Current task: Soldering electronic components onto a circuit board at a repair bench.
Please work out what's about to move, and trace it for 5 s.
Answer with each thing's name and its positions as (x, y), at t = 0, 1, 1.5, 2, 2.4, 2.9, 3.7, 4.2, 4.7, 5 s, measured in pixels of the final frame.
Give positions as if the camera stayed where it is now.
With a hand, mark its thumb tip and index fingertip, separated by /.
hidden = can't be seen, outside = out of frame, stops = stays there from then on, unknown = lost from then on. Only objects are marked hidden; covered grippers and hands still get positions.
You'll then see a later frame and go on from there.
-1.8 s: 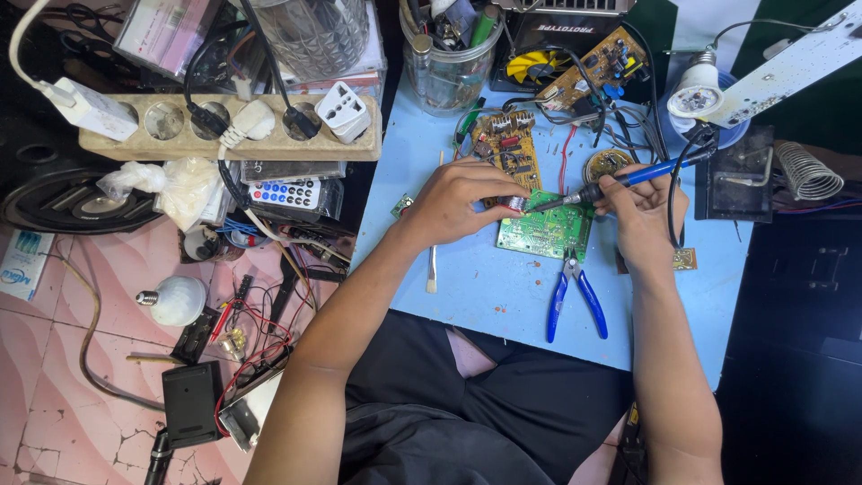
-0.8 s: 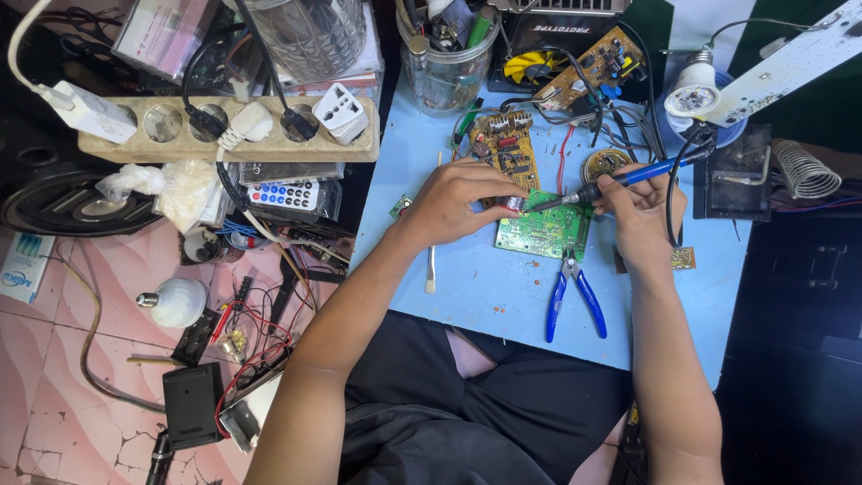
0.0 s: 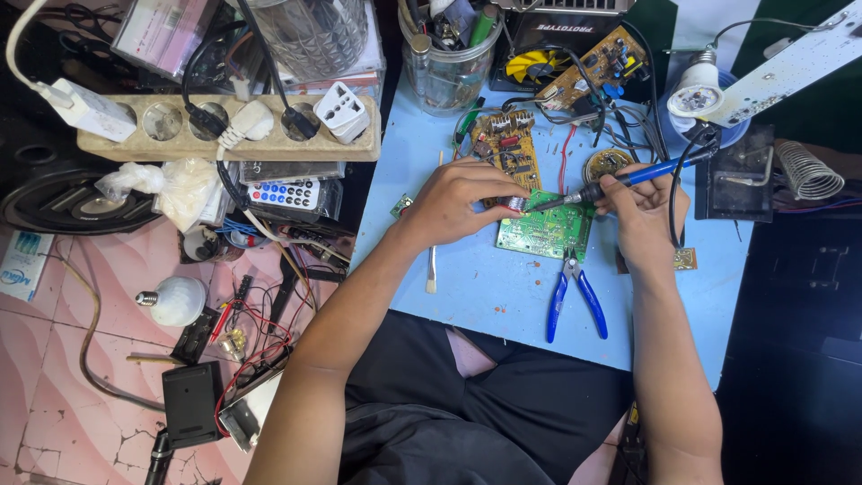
blue soldering iron: (618, 183) (618, 184) (619, 184) (618, 184) (618, 183) (619, 184) (644, 177) (623, 184) stops
small red spool of solder wire: (515, 202) (514, 203) (514, 203) (514, 203) (513, 204) (515, 202) (515, 191) (514, 173) stops
left hand: (520, 212)/(528, 197) (521, 212)/(527, 197) (521, 213)/(528, 198) (521, 213)/(527, 198) (521, 212)/(528, 197) (520, 210)/(527, 195) (519, 198)/(528, 185) (509, 176)/(522, 164) stops
right hand: (607, 178)/(616, 174) (606, 179)/(615, 175) (610, 181)/(619, 176) (609, 180)/(617, 175) (609, 181)/(616, 176) (610, 182)/(617, 177) (637, 172)/(640, 169) (612, 176)/(622, 173) stops

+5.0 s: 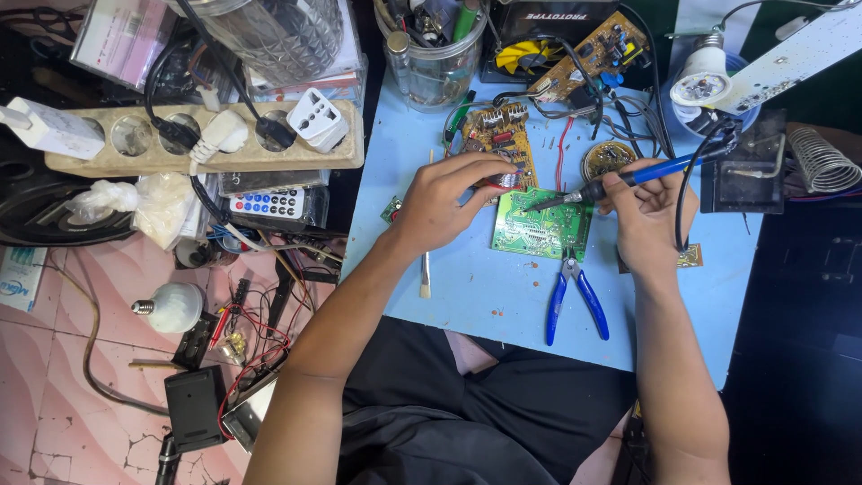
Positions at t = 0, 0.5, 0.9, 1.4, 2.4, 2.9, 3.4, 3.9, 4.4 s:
blue soldering iron: (621, 182) (620, 183) (618, 183) (620, 184) (646, 179) (847, 232) (788, 358) outside outside
small red spool of solder wire: (506, 179) (507, 182) (507, 182) (507, 182) (510, 196) (498, 185) (499, 195) (491, 197) (489, 197)
left hand: (502, 185)/(514, 171) (503, 187)/(513, 172) (502, 187)/(514, 172) (502, 187)/(514, 173) (516, 206)/(520, 188) (505, 197)/(510, 174) (509, 209)/(511, 186) (505, 214)/(506, 190) (502, 212)/(504, 188)
right hand: (610, 175)/(622, 170) (606, 176)/(618, 171) (607, 176)/(619, 170) (608, 176)/(620, 171) (639, 170)/(653, 166) (836, 199)/(827, 189) (735, 358)/(742, 356) outside outside

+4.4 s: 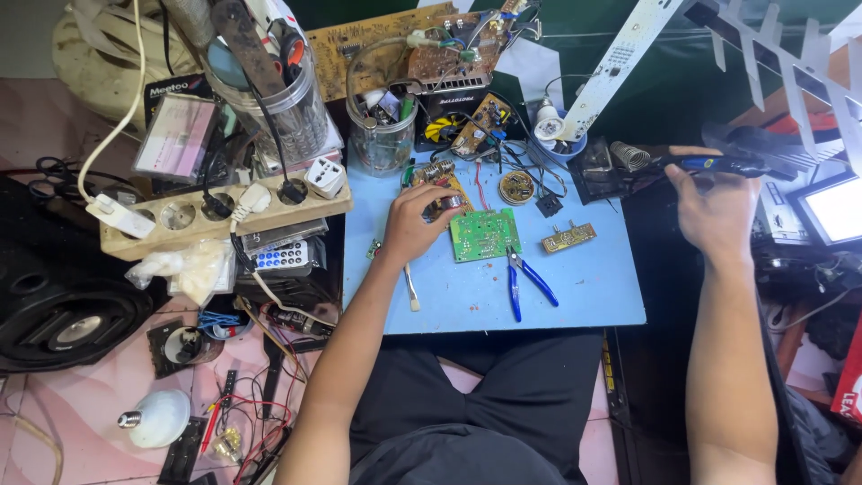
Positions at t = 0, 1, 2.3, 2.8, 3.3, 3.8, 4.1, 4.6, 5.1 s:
blue soldering iron: (680, 163) (650, 166) stops
right hand: (673, 166)/(672, 158) (640, 160)/(649, 155) (603, 209)/(630, 213) (468, 212)/(475, 197) (465, 211)/(473, 202) (458, 209)/(468, 207) (459, 209)/(466, 211) (480, 192)/(485, 192) (468, 208)/(472, 200)

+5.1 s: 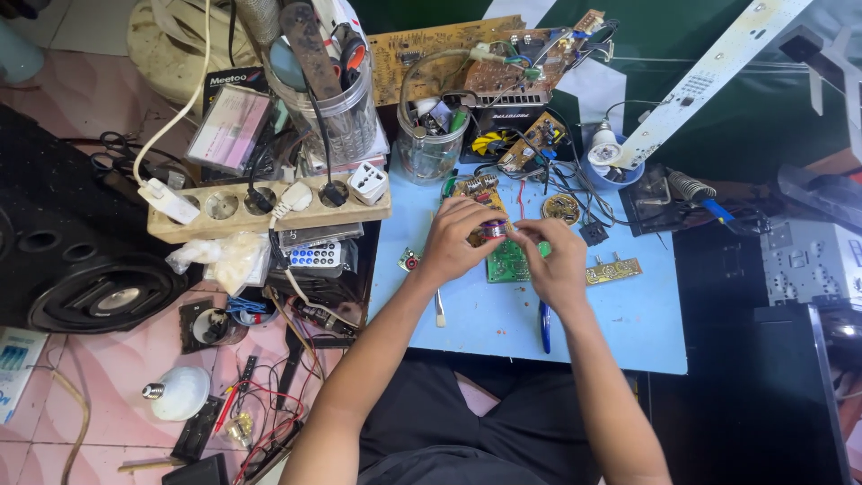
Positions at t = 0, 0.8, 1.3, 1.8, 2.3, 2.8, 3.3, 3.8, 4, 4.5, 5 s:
blue soldering iron: (707, 203) (707, 203) (707, 203) (707, 203) (707, 203) (707, 203) (707, 203) (707, 203) (707, 203) (717, 210) (751, 227)
small red spool of solder wire: (493, 229) (497, 228) (498, 227) (501, 227) (496, 223) (503, 230) (488, 212) (509, 237) (504, 229) stops
left hand: (504, 233)/(507, 217) (509, 239)/(511, 220) (502, 230)/(501, 210) (505, 238)/(504, 210) (500, 230)/(497, 210) (506, 234)/(502, 215) (494, 221)/(489, 201) (517, 254)/(512, 230) (513, 243)/(507, 222) (513, 232)/(503, 215) (513, 233)/(509, 221)
right hand: (510, 231)/(516, 224) (558, 237)/(555, 238) (508, 255)/(508, 255) (512, 237)/(513, 237) (517, 242)/(516, 239) (534, 259)/(534, 256) (557, 278)/(568, 252) (510, 279)/(534, 227) (518, 280)/(553, 229) (717, 223)/(759, 222) (768, 233)/(767, 227)

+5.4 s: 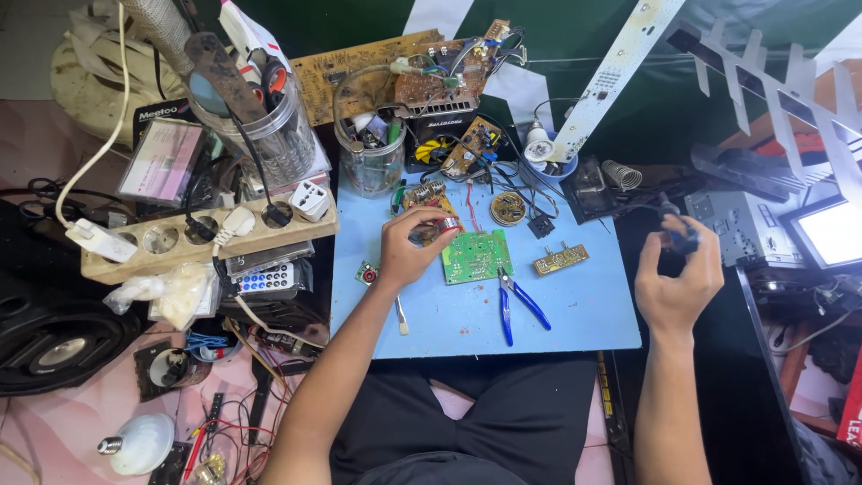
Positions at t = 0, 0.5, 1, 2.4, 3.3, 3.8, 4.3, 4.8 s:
blue soldering iron: (676, 234) (683, 204) (607, 168) (607, 190) (558, 203) (554, 194) (607, 188) (579, 192)
small red spool of solder wire: (447, 224) (448, 222) (443, 214) (448, 217) (552, 156) (557, 149) (525, 155) (459, 213)
left hand: (455, 231)/(449, 218) (454, 229)/(449, 218) (453, 223)/(445, 207) (455, 222)/(451, 204) (546, 208)/(561, 182) (550, 199)/(567, 175) (528, 193)/(533, 178) (470, 224)/(464, 208)
right hand: (657, 231)/(664, 225) (669, 219)/(665, 212) (626, 168)/(628, 159) (591, 190)/(609, 181) (557, 206)/(564, 203) (569, 230)/(587, 231) (608, 179)/(598, 180) (564, 178)/(571, 177)

